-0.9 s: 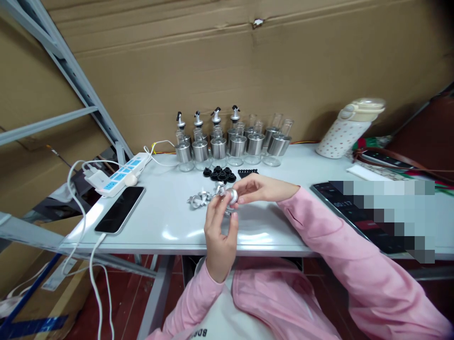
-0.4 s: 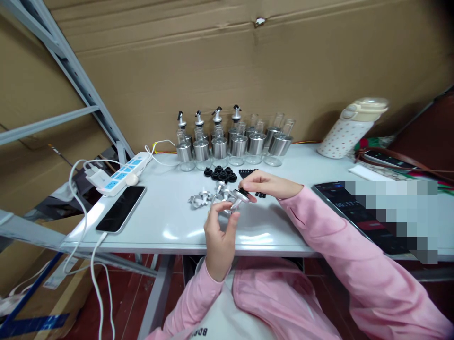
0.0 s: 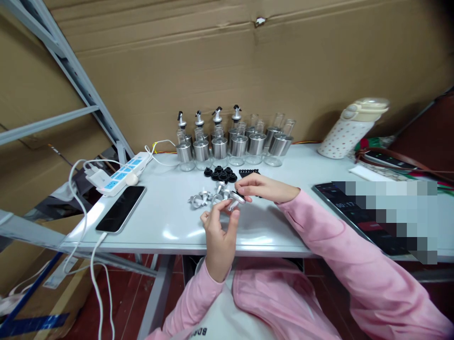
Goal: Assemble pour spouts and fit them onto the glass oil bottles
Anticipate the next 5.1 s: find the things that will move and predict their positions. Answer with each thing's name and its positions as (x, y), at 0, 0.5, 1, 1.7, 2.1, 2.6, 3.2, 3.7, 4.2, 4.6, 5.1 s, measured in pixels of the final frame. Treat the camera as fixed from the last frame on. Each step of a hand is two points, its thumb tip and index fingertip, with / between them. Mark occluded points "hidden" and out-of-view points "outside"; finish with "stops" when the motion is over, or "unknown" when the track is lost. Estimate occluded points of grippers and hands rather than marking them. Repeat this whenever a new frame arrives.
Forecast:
silver pour spout: (235, 201) (230, 205) (219, 206) (212, 209) (215, 208) (211, 210) (198, 202) (187, 195) (189, 199) (185, 192) (196, 187)
black ribbed stopper: (240, 196) (234, 200) (229, 205) (219, 206) (222, 205) (214, 206) (236, 148) (228, 167) stops
left hand: (234, 211)/(231, 204) (223, 211)/(234, 227) (211, 207)/(217, 228) (207, 203)/(205, 227) (211, 212)/(217, 229) (201, 209)/(203, 233) (195, 206)/(198, 221) (187, 203)/(186, 194) (203, 212)/(206, 206) (210, 217)/(200, 197) (213, 216)/(207, 195)
right hand: (234, 192)/(248, 201) (224, 188)/(240, 203) (221, 201)/(233, 207) (221, 208)/(222, 207) (222, 201)/(230, 207) (209, 197)/(230, 203) (240, 151)/(238, 148) (235, 166)/(227, 166) (234, 165)/(230, 166) (235, 207)/(227, 188) (240, 189)/(236, 183)

